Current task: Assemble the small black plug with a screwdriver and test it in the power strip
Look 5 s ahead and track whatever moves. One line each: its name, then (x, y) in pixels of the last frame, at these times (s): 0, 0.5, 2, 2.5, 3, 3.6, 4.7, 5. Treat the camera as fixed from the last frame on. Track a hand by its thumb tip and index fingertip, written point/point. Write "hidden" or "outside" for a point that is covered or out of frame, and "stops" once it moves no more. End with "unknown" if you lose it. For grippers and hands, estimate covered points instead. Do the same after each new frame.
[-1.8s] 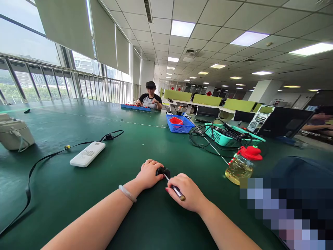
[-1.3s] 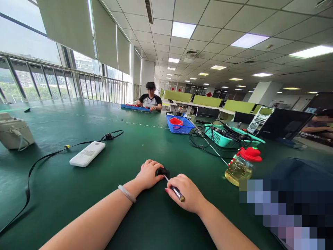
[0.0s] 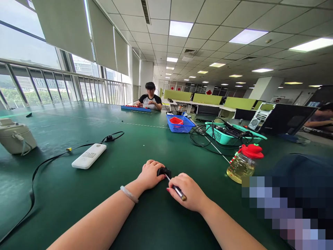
screwdriver with gold cap: (177, 190) (179, 182) (178, 188) (179, 187) (179, 189) (180, 189) (175, 192) (176, 190)
right hand: (170, 188)/(172, 192) (172, 179)/(173, 187) (173, 183)/(174, 191) (173, 182)/(174, 191) (173, 183)/(174, 190) (173, 182)/(174, 191) (168, 188)/(170, 194) (169, 186)/(171, 192)

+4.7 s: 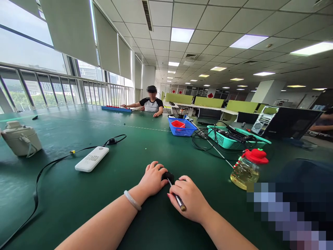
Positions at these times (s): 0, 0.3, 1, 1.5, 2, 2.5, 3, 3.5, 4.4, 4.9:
screwdriver with gold cap: (177, 197) (179, 195) (178, 197) (175, 199) (176, 200) (179, 198) (188, 183) (191, 180) (190, 183) (189, 183)
right hand: (171, 192)/(172, 199) (172, 190)/(173, 197) (172, 190)/(173, 198) (170, 191)/(172, 199) (171, 190)/(173, 199) (174, 189)/(175, 198) (184, 174)/(184, 187) (187, 170)/(187, 183) (186, 173)/(185, 186) (186, 174)/(184, 186)

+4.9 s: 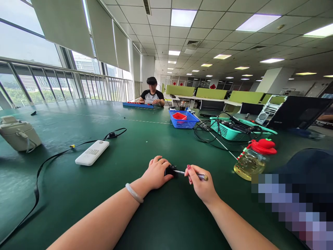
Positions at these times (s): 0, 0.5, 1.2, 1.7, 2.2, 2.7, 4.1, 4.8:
screwdriver with gold cap: (191, 174) (194, 171) (195, 167) (190, 168) (190, 172) (190, 175) (194, 168) (194, 167)
left hand: (172, 176)/(172, 167) (172, 176)/(172, 166) (172, 176)/(173, 167) (174, 181)/(172, 171) (174, 183)/(171, 170) (175, 182)/(171, 171) (179, 180)/(181, 167) (174, 175)/(176, 171)
right hand: (188, 165)/(186, 178) (191, 161)/(189, 172) (194, 161)/(189, 166) (187, 166)/(186, 171) (188, 171)/(188, 176) (187, 174)/(184, 178) (192, 164)/(190, 168) (195, 161)/(193, 167)

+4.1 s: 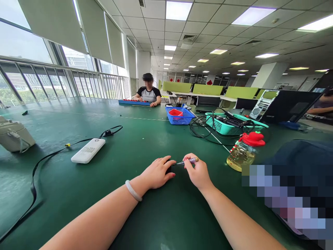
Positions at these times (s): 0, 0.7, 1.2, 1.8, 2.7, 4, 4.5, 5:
small black plug: (170, 169) (168, 166) (136, 174) (85, 167) (87, 170) (89, 170) (91, 170) (88, 172)
left hand: (174, 174)/(176, 162) (169, 169)/(171, 166) (135, 176)/(139, 172) (81, 161)/(85, 154) (84, 164)/(86, 160) (85, 168)/(92, 162) (89, 172)/(95, 167) (80, 166)/(76, 158)

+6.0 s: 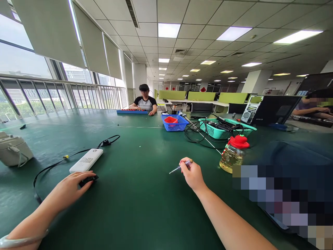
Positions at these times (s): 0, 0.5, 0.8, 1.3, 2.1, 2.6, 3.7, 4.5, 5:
small black plug: (88, 180) (87, 179) (86, 180) (88, 182) (91, 179) (91, 177) (92, 177) (117, 184) (162, 169)
left hand: (93, 181)/(95, 175) (91, 180)/(94, 174) (90, 179)/(93, 172) (92, 183)/(99, 173) (95, 181)/(97, 176) (91, 178)/(96, 170) (88, 180)/(98, 171) (116, 188)/(122, 179) (163, 170)/(168, 159)

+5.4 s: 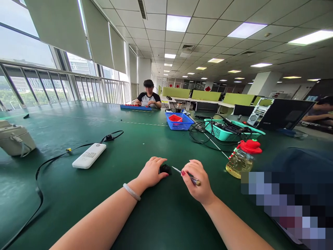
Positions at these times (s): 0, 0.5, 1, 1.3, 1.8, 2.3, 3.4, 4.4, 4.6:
screwdriver with gold cap: (187, 176) (181, 180) (173, 193) (180, 182) stops
right hand: (183, 171)/(183, 178) (176, 176)/(176, 182) (166, 194)/(171, 194) (171, 181)/(175, 187) (172, 179)/(176, 186) (172, 179)/(176, 186) (171, 180)/(175, 186) (171, 180)/(174, 189) (173, 177)/(176, 186)

